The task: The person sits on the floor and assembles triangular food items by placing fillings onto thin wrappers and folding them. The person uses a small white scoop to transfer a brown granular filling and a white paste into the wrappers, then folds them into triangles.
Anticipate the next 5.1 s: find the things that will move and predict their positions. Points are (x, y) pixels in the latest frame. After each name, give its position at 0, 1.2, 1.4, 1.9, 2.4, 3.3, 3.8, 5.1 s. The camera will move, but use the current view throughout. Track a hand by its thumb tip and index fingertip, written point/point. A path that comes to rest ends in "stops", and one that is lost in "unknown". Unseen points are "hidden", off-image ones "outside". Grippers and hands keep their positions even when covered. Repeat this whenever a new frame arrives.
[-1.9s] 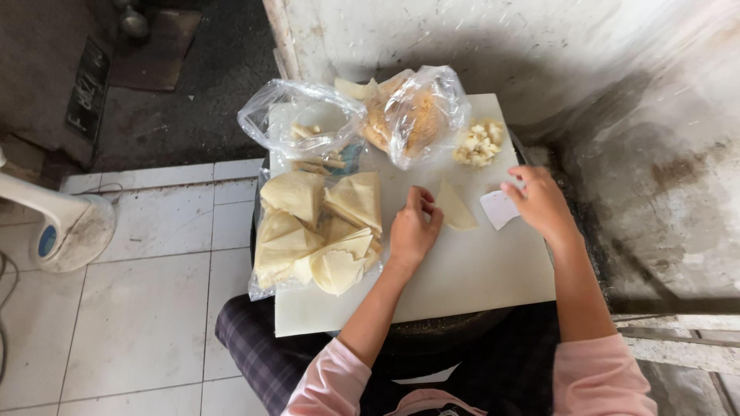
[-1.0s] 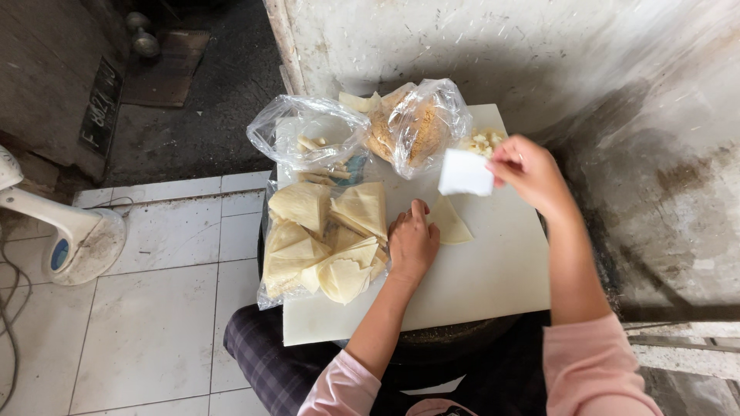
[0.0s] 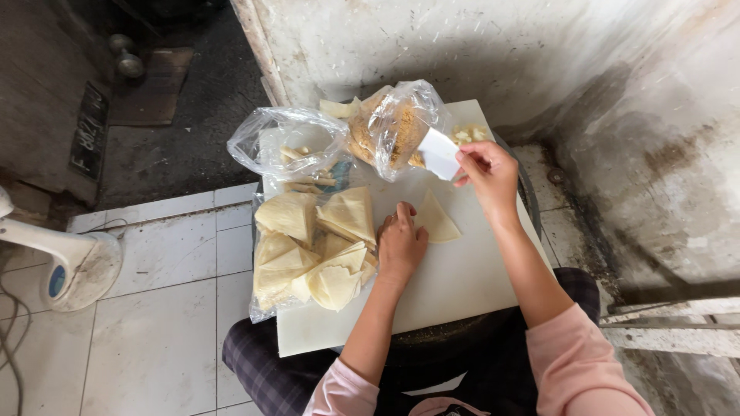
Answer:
small white scoop: (439, 154) (484, 214) (480, 220) (486, 219) stops
thin wrapper with brown filling: (437, 221) (437, 221) (451, 252) (443, 244) (435, 242) (434, 238) (428, 247) (298, 84)
left hand: (419, 229)/(411, 213) (413, 254)/(411, 240) (423, 266)/(416, 251) (423, 270)/(423, 262) (418, 249)/(411, 245) (419, 249)/(418, 247) (418, 253)/(409, 248) (408, 288)/(400, 279)
right hand: (460, 155)/(461, 150) (509, 206)/(511, 200) (476, 228)/(486, 224) (443, 260)/(442, 243) (437, 247)/(431, 233) (444, 250)/(433, 242) (441, 260)/(430, 251) (325, 127)/(325, 117)

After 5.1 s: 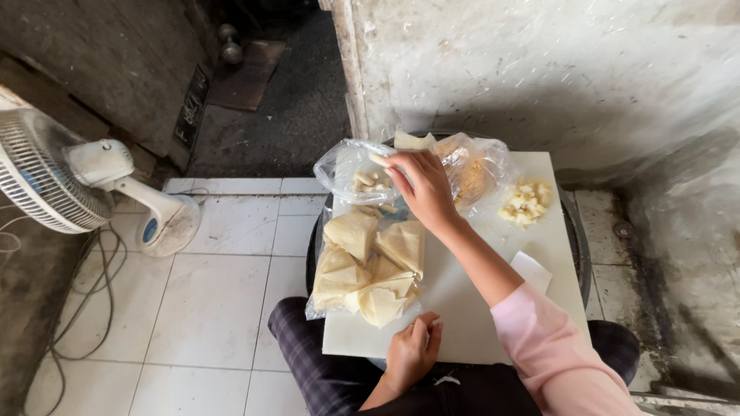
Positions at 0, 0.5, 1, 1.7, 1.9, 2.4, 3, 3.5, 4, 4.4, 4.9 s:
stack of triangular wrappers: (383, 302) (380, 304) (402, 297) (439, 317) (430, 328) (381, 386) (382, 319) (431, 303) (443, 288) stops
bunch of torn wrapper pieces: hidden hidden hidden hidden (430, 297) (395, 278) stops
left hand: (440, 326)/(434, 316) (445, 342)/(439, 337) (394, 331)/(379, 325) (396, 300)/(433, 296) (406, 316)/(424, 304) (371, 379)/(383, 365) (356, 327)/(368, 307) (386, 294)/(427, 281) (401, 288)/(435, 276) (414, 289)/(443, 275) (417, 290)/(440, 275)
right hand: (392, 174)/(393, 167) (388, 309)/(389, 280) (421, 310)/(417, 277) (453, 296)/(455, 282) (431, 312)/(432, 302) (373, 311)/(372, 295) (456, 254)/(459, 239) (522, 277)/(535, 259) (444, 320)/(445, 314) (446, 327)/(447, 320) (445, 324)/(447, 312)

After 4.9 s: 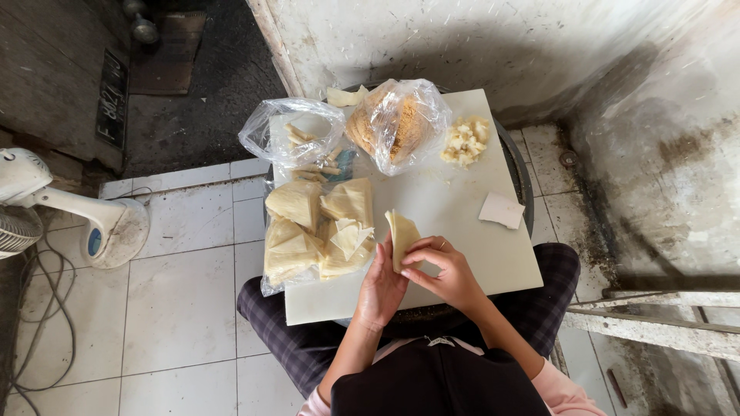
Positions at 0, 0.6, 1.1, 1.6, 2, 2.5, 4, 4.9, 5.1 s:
stack of triangular wrappers: (402, 239) (413, 270) (414, 285) (431, 289) (422, 282) (400, 300) (414, 286) (414, 262) (407, 255)
thin triangular wrapper: hidden hidden (443, 229) (443, 229) (443, 229) (432, 219) (439, 200) stops
thin triangular wrapper: hidden (440, 216) (442, 195) (499, 197) hidden hidden hidden hidden hidden
thin triangular wrapper: hidden hidden hidden hidden hidden hidden (405, 251) (434, 218) (435, 218)
left hand: (374, 245)/(398, 227) (398, 277)/(403, 252) (402, 277)/(400, 251) (425, 271)/(438, 258) (407, 262)/(421, 273) (392, 285)/(403, 292) (411, 265)/(419, 261) (408, 255)/(403, 234) (395, 250)/(390, 228)
right hand: (407, 272)/(406, 261) (459, 201)/(461, 198) (464, 191)/(468, 188) (522, 199)/(522, 195) (447, 231)/(455, 213) (442, 215)/(442, 200) (422, 245)/(414, 236) (449, 217)/(457, 200) (449, 217)/(459, 198)

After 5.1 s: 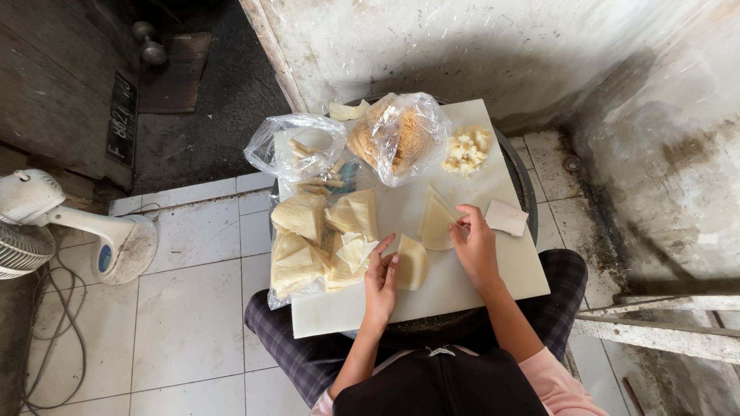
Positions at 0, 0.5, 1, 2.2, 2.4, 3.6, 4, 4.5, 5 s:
stack of triangular wrappers: (409, 262) (411, 264) (408, 263) (400, 259) (401, 259) (406, 256) (390, 258) (393, 259) (406, 257)
thin triangular wrapper: hidden hidden hidden hidden hidden hidden (440, 269) (442, 251) (440, 247)
left hand: (397, 258)/(392, 237) (400, 260)/(388, 232) (399, 262)/(389, 236) (381, 257)/(373, 247) (384, 258)/(376, 248) (392, 260)/(371, 241) (374, 262)/(355, 250) (379, 261)/(363, 250) (394, 259)/(377, 241)
right hand: (449, 225)/(459, 206) (417, 256)/(419, 240) (417, 259)/(420, 246) (442, 226)/(447, 209) (443, 222)/(449, 203) (421, 249)/(422, 242) (450, 254)/(449, 250) (451, 242)/(457, 231) (441, 239)/(448, 226)

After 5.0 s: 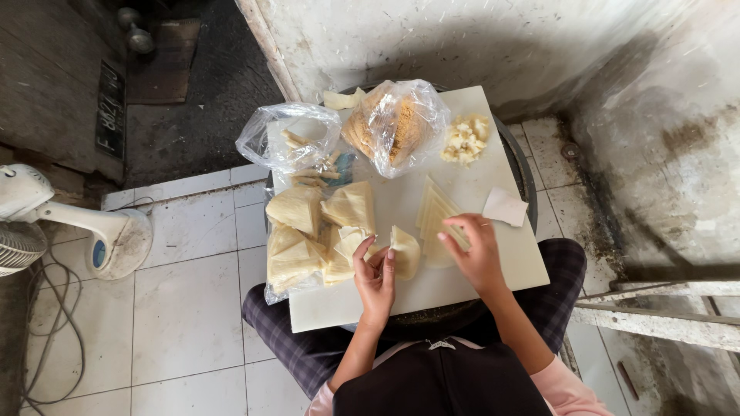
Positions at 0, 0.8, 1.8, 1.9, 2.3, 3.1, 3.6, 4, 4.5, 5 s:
stack of triangular wrappers: (404, 253) (411, 255) (409, 262) (409, 262) (409, 262) (408, 267) (398, 271) (388, 271) stops
thin triangular wrapper: hidden hidden (417, 265) (417, 265) (418, 266) (447, 241) hidden hidden hidden hidden
thin triangular wrapper: hidden hidden hidden hidden hidden hidden (405, 284) (433, 286) (461, 258) (440, 258)
left hand: (391, 255)/(373, 237) (402, 262)/(395, 241) (399, 259)/(383, 241) (399, 259)/(383, 241) (400, 259)/(385, 242) (395, 262)/(375, 250) (388, 260)/(369, 255) (365, 261)/(349, 262) stops
right hand: (439, 235)/(446, 221) (426, 250)/(426, 245) (423, 251)/(424, 248) (423, 252)/(424, 248) (423, 252)/(424, 248) (419, 268)/(410, 263) (415, 273)/(413, 264) (449, 274)/(447, 271) (461, 246)/(462, 241) (448, 248)/(454, 236)

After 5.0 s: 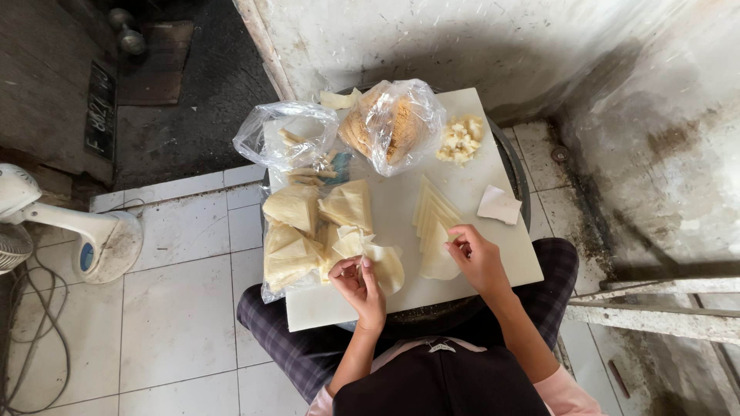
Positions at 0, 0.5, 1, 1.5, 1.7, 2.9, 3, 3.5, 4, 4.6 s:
stack of triangular wrappers: (386, 267) (388, 268) (404, 271) (397, 281) (401, 288) (384, 276) (385, 273) (382, 262) (378, 260) (389, 262)
thin triangular wrapper: hidden hidden hidden (428, 253) (417, 264) (390, 277) (392, 273) (423, 248) (439, 268) (450, 277)
left hand: (367, 262)/(352, 261) (370, 262)/(356, 260) (392, 259)/(381, 250) (386, 263)/(390, 253) (401, 270)/(402, 261) (370, 276)/(353, 247) (369, 273)/(348, 246) (368, 270)/(355, 242) (381, 273)/(364, 246) (388, 275)/(370, 248)
right hand: (446, 246)/(451, 234) (446, 249)/(452, 231) (420, 262)/(419, 243) (433, 250)/(432, 243) (421, 260)/(418, 254) (397, 272)/(390, 256) (403, 268)/(399, 254) (443, 245)/(436, 232) (460, 259)/(456, 248) (472, 274)/(472, 258)

